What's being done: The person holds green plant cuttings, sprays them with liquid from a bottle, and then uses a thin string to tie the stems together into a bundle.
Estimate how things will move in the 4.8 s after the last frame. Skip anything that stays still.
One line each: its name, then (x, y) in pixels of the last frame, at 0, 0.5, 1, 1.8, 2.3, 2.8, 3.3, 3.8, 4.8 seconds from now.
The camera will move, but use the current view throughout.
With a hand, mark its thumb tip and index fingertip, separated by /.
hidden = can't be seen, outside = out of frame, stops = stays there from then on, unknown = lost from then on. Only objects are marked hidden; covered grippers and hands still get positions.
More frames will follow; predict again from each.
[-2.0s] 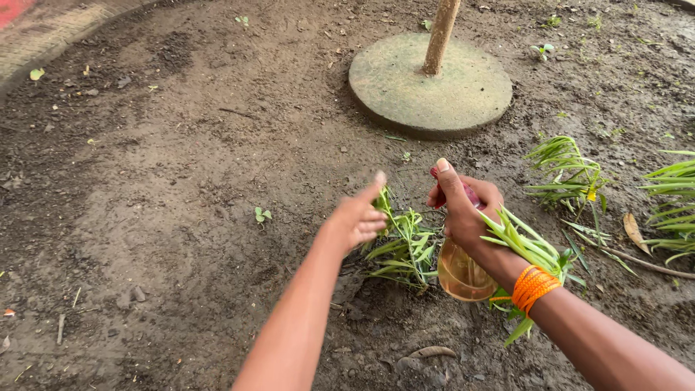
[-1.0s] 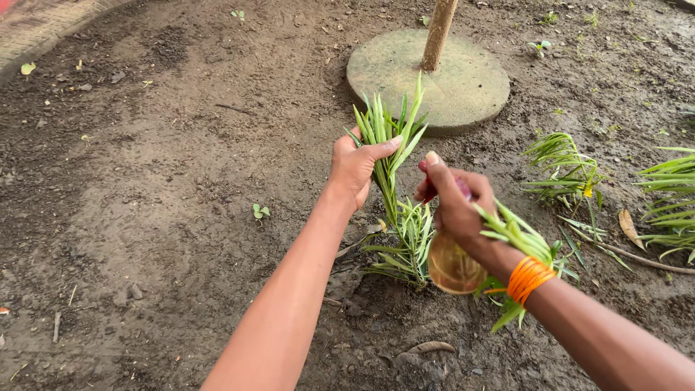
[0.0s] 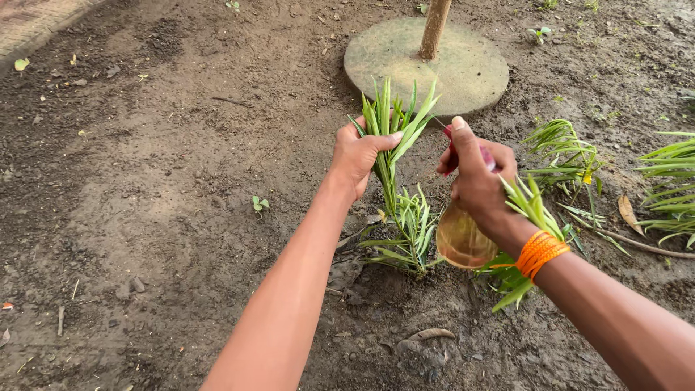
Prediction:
amber spray bottle with red nozzle: (466, 219) (469, 239) (469, 285) (474, 295) (472, 293) (463, 297) (463, 295) (460, 292) (459, 299)
green plant stems with narrow leaves: (395, 182) (391, 196) (400, 218) stops
left hand: (399, 137)/(394, 117) (386, 129)/(382, 137) (407, 206)/(389, 204) (379, 180)/(391, 215) (382, 195)/(388, 220) (379, 216)/(385, 223) (375, 229)/(383, 221) (372, 232)/(380, 222) (364, 235)/(375, 220)
right hand: (457, 125)/(444, 166) (457, 149)/(445, 183) (437, 205)/(432, 237) (430, 217)/(425, 246) (418, 223)/(427, 260) (410, 228)/(407, 253) (417, 224)/(414, 253) (422, 219)/(411, 241) (419, 223)/(409, 244)

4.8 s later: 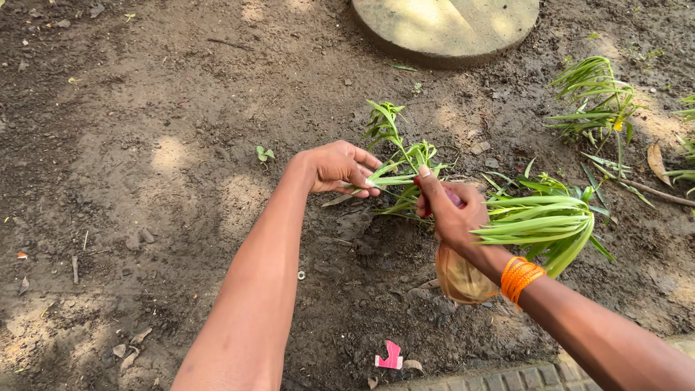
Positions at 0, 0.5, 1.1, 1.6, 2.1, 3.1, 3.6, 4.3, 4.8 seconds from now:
amber spray bottle with red nozzle: (464, 255) (459, 269) (464, 269) (470, 270) (445, 259) (475, 264) (473, 267) (486, 262) (483, 269)
green plant stems with narrow leaves: (403, 167) (407, 168) (406, 170) (405, 169) (407, 162) (409, 164) (410, 165) (413, 171) (405, 189)
left hand: (366, 184)/(381, 167) (373, 178)/(375, 175) (365, 175)/(372, 172) (367, 173)/(370, 171) (366, 171)/(373, 170) (374, 180)/(375, 178) (406, 189)/(386, 155) (425, 148)/(415, 141) (399, 178)/(387, 171)
right hand: (425, 172)/(414, 194) (408, 185)/(400, 214) (414, 183)/(410, 210) (427, 184)/(420, 209) (394, 176)/(396, 216) (428, 179)/(424, 207) (433, 178)/(426, 206) (464, 172)/(452, 201) (454, 183)/(447, 217)

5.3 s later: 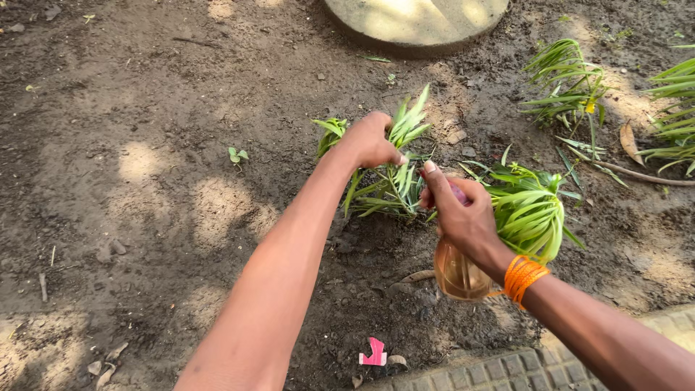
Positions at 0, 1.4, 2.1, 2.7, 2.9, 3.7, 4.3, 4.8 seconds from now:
amber spray bottle with red nozzle: (460, 252) (464, 239) (462, 237) (455, 234) (455, 237) (455, 223) (453, 216) (453, 214)
green plant stems with narrow leaves: (395, 165) (394, 155) (394, 154) (391, 152) stops
left hand: (405, 162)/(393, 141) (404, 118)/(402, 122) (399, 113)/(397, 112) (396, 109)/(395, 104) (396, 107)/(398, 104) (395, 107)/(401, 103) (404, 113)/(401, 106) (404, 112)/(401, 103)
right hand: (428, 167)/(422, 202) (428, 151)/(422, 192) (431, 146)/(421, 183) (426, 143)/(418, 186) (419, 147)/(416, 192) (422, 135)/(419, 177) (429, 124)/(418, 165) (431, 121)/(421, 164)

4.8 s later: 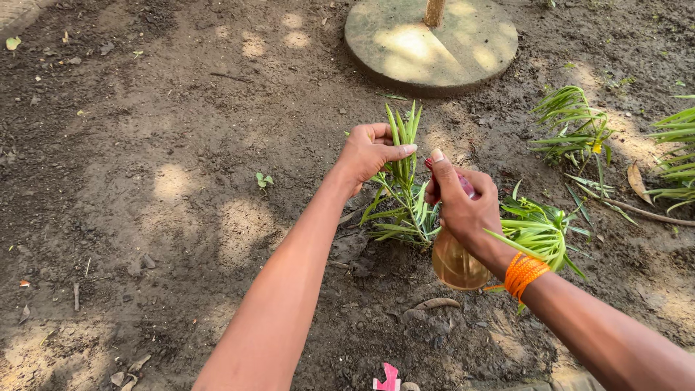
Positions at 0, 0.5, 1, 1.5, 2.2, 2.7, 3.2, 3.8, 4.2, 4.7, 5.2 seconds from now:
amber spray bottle with red nozzle: (460, 241) (460, 241) (458, 235) (462, 236) (463, 241) (456, 243) (454, 244) (458, 256) (469, 268) (475, 274) (476, 279)
green plant stems with narrow leaves: (402, 181) (403, 183) (402, 182) (403, 184) (399, 183) (400, 185) (397, 186) (395, 186) (392, 188) (393, 196) (401, 202)
left hand: (413, 149)/(409, 142) (411, 139)/(410, 138) (410, 136)/(410, 133) (410, 129)/(409, 131) (403, 134)/(406, 138) (392, 119)/(405, 138) (388, 114)/(404, 136) (377, 104)/(401, 137) (393, 126)/(391, 146) (358, 154)/(356, 168) (409, 194)/(395, 209)
right hand: (439, 157)/(430, 195) (439, 157)/(429, 192) (438, 147)/(428, 187) (444, 150)/(432, 188) (431, 159)/(426, 195) (427, 159)/(421, 196) (426, 164)/(419, 201) (423, 175)/(422, 217) (423, 185)/(424, 221) (430, 190)/(424, 212) (431, 195)/(424, 215)

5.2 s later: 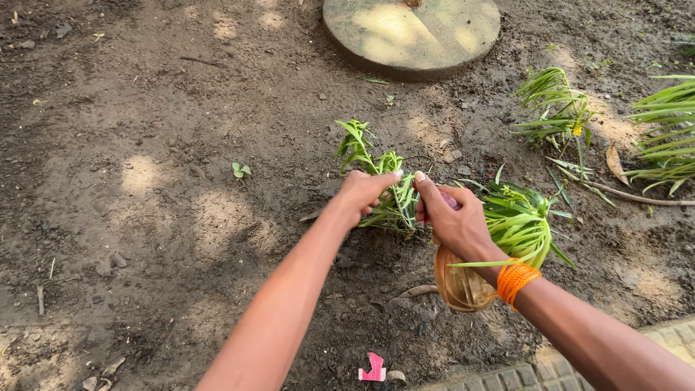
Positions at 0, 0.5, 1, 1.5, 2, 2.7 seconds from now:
left hand: (398, 176)/(383, 192) (390, 171)/(390, 172) (391, 170)/(393, 166) (396, 173)/(396, 170) (391, 186)/(391, 178) (383, 176)/(385, 182)
right hand: (420, 177)/(412, 198) (421, 183)/(424, 220) (424, 178)/(419, 206) (426, 183)/(424, 213) (418, 190)/(423, 227) (407, 200)/(416, 236)

